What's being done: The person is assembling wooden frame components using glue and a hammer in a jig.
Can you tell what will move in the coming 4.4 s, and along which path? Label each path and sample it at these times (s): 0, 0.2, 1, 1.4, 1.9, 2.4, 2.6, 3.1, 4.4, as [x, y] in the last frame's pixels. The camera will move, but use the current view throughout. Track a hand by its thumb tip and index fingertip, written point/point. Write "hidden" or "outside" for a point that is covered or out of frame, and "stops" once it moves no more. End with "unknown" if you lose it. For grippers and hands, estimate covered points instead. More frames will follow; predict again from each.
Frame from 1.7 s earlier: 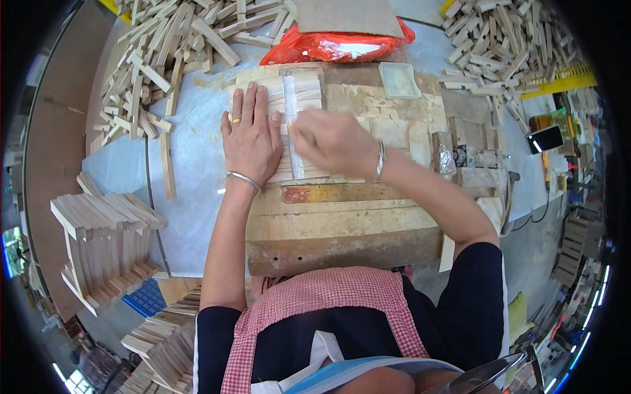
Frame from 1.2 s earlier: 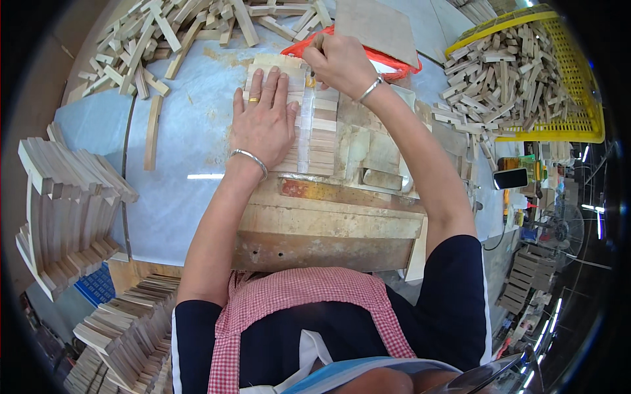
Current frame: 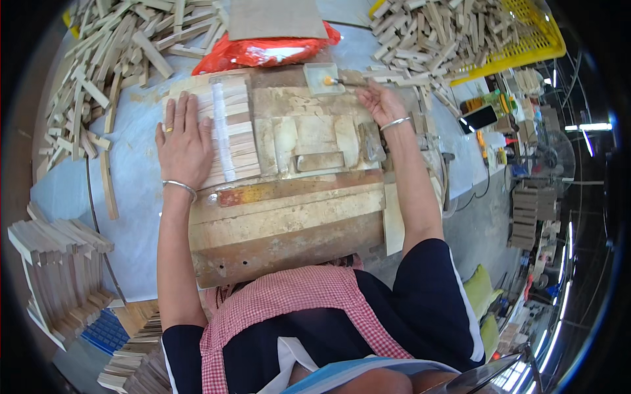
white cloth: hidden [418, 193] [413, 185] [285, 100] [237, 91] [240, 128] [220, 78] [241, 194] [227, 68]
right hand: [371, 79]/[366, 82] [422, 116]/[420, 115] [409, 188]/[413, 177] [298, 107]/[285, 89] [247, 99]/[232, 89] [249, 132]/[232, 123] [228, 84]/[216, 74] [257, 188]/[232, 183] [240, 63]/[222, 72]

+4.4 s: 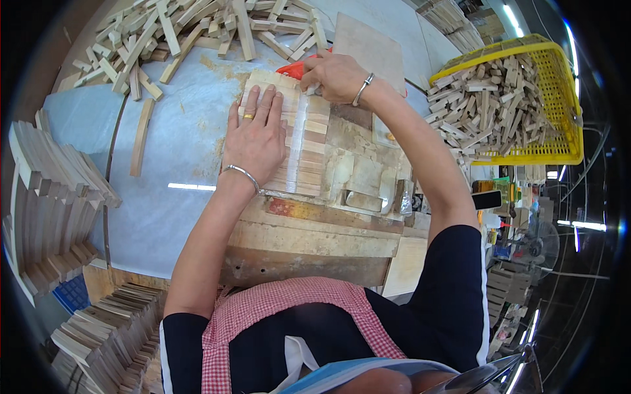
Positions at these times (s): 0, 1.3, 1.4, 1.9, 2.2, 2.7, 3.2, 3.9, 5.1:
white cloth: [312, 87] [416, 256] stops
notched wooden strip: [287, 193] [287, 193] [287, 193] [287, 193] [287, 193] [287, 193] [287, 193] [287, 193] [326, 152]
short wooden stick: hidden [452, 162] [452, 162] [452, 162] [450, 150] [451, 144] hidden hidden hidden
short wooden stick: hidden hidden hidden [446, 164] [440, 156] [436, 150] hidden hidden hidden
left hand: [278, 125]/[273, 96] [282, 122]/[285, 96] [301, 149]/[309, 123] [367, 164]/[370, 139] [366, 170]/[368, 145] [368, 195]/[370, 169] [377, 199]/[375, 173] [342, 214]/[355, 185] [252, 220]/[256, 197]
right hand: [322, 87]/[303, 87] [454, 225]/[459, 215] [456, 202]/[463, 192] [451, 170]/[460, 160] [448, 166]/[454, 153] [441, 151]/[446, 150] [458, 141]/[460, 141] [446, 140]/[448, 134] [324, 128]/[335, 115]

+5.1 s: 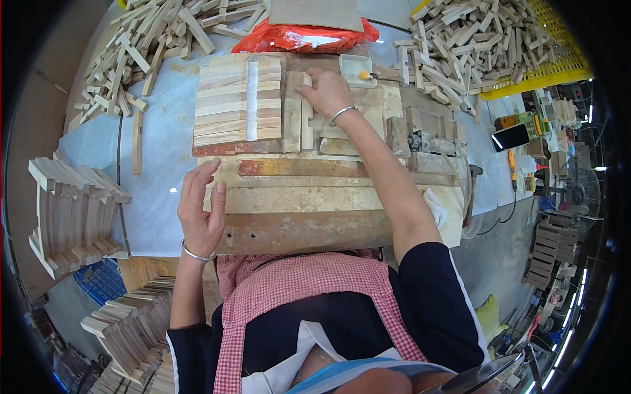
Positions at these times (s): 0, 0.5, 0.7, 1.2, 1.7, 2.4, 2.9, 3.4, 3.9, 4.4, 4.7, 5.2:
short wooden crossbar: hidden hidden hidden [419, 74] [333, 134] [335, 134] [341, 135] [346, 143] [347, 138] stops
notched wooden strip: [242, 58] [242, 58] [242, 58] [242, 58] [242, 58] [242, 58] [242, 58] [235, 63] [390, 95] [386, 134] [385, 131] [385, 127]
left hand: [219, 184]/[218, 161] [294, 130]/[304, 111] [292, 138]/[307, 116] [286, 136]/[306, 113] [283, 132]/[307, 114] [295, 139]/[312, 115] [369, 180]/[358, 134] [371, 189]/[364, 145] [366, 183]/[363, 136] [365, 181]/[362, 136] [369, 181]/[385, 148] [371, 183]/[387, 151]
right hand: [299, 88]/[310, 74] [290, 94]/[299, 84] [323, 83]/[321, 77] [411, 67]/[412, 64] [359, 142]/[348, 130] [362, 141]/[347, 131] [356, 112]/[348, 104] [226, 72]/[228, 57] [380, 79]/[385, 63] [375, 103]/[382, 93] [378, 97]/[381, 94] [380, 100]/[380, 91]

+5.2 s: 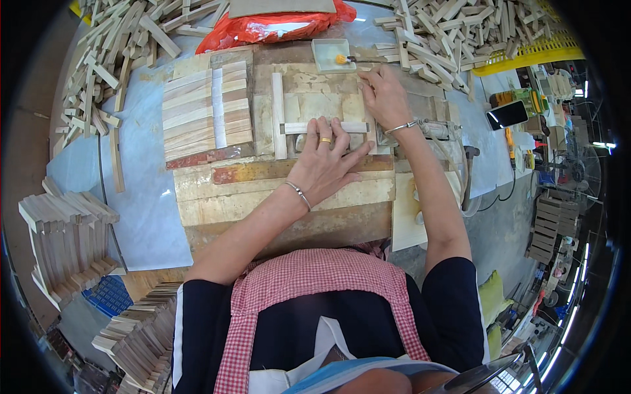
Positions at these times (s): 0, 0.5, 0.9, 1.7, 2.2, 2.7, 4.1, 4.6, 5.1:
white cloth: [418, 212] hidden hidden [421, 183] [421, 195] [420, 196] [428, 175] [419, 199] [419, 199]
claw hammer: [468, 169] [468, 169] [468, 169] [468, 169] [468, 169] [468, 169] [468, 169] [468, 170] [431, 138]
notched wooden strip: [279, 115] [279, 115] [279, 115] [280, 109] [327, 39] [300, 95] [278, 113] stops
short wooden crossbar: [324, 128] [322, 127] [317, 128] [324, 125] [341, 90] [335, 118] [320, 126] stops
left hand: [357, 176]/[371, 140] [352, 175]/[366, 140] [345, 170]/[340, 126] [320, 138]/[331, 118] [335, 89]/[339, 85] [341, 127]/[350, 108] [346, 172]/[333, 126] [341, 173]/[335, 127] [339, 172]/[333, 127]
right hand: [361, 84]/[361, 74] [357, 83]/[354, 74] [380, 141]/[361, 125] [417, 187]/[424, 174] [419, 200]/[425, 188] [417, 200]/[422, 188] [418, 177]/[424, 165] [464, 189]/[472, 176] [429, 179]/[442, 149]

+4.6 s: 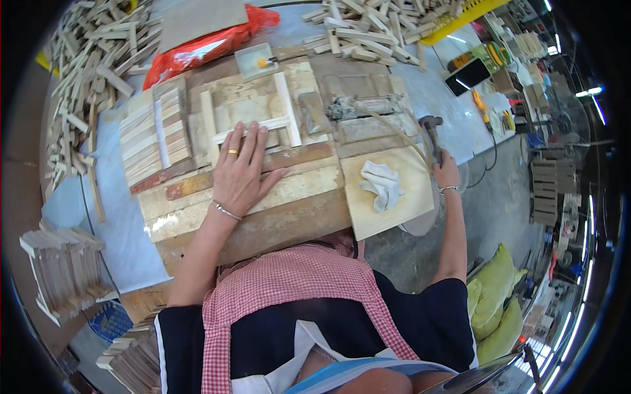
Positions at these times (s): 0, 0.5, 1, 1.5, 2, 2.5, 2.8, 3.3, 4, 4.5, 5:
claw hammer: [435, 141] [359, 111] [300, 120] [350, 95] [427, 133] stops
notched wooden strip: [210, 126] [210, 126] [210, 126] [210, 126] [138, 113] [42, 300] [43, 291] hidden hidden hidden hidden
short wooden crossbar: [252, 129] [252, 129] [252, 129] [252, 129] [196, 93] [33, 268] [37, 266] hidden hidden hidden hidden
notched wooden strip: [288, 108] [288, 108] [288, 108] [288, 108] [225, 43] [27, 239] [29, 244] hidden hidden hidden hidden
notched wooden strip: [161, 170] [161, 170] [161, 170] [161, 170] [161, 170] [161, 170] [153, 168] [195, 116] [213, 125] [212, 127] [214, 122]
short wooden crossbar: hidden hidden hidden hidden hidden hidden hidden hidden hidden [374, 24] [356, 36]
left hand: [281, 170]/[262, 127] [280, 170]/[261, 127] [284, 169]/[261, 129] [279, 158]/[262, 126] [216, 101]/[194, 89] [38, 266]/[31, 265] [41, 272]/[35, 268] [47, 242]/[31, 225] [213, 152]/[220, 131] [210, 158]/[220, 136] [211, 153]/[220, 124]
right hand: [436, 162]/[442, 147] [370, 154]/[374, 119] [318, 151]/[305, 118] [364, 135]/[361, 104] [435, 148]/[438, 133] [388, 100]/[383, 85] [168, 165]/[157, 156] [179, 116]/[170, 92] [211, 110]/[214, 91] [376, 47]/[373, 38] [373, 48]/[369, 40]

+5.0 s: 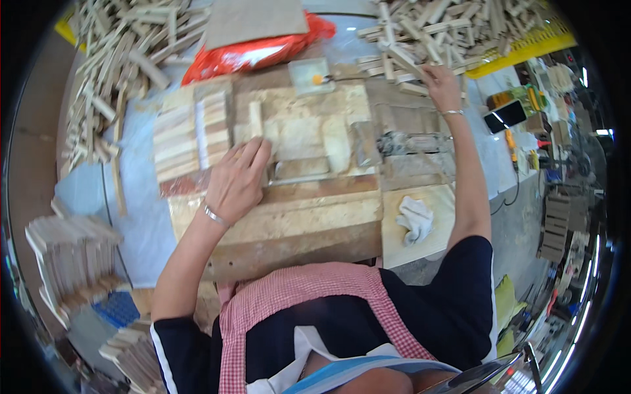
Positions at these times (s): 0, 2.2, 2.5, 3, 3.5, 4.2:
white cloth: [415, 219] [415, 219] [415, 219] [415, 219] [407, 212] [270, 151]
short wooden crossbar: [407, 62] [300, 153] [301, 154] [299, 153] [299, 153] hidden
notched wooden strip: [190, 103] [350, 134] [348, 136] [342, 139] [338, 133] [338, 133]
left hand: [251, 170]/[266, 142] [325, 199]/[318, 152] [328, 199]/[327, 155] [332, 203]/[345, 166] [327, 197]/[317, 154] [323, 204]/[314, 179]
right hand: [422, 78]/[419, 69] [336, 99]/[341, 81] [335, 103]/[344, 93] [334, 104]/[333, 95] [407, 213]/[406, 201] [276, 157]/[268, 154]

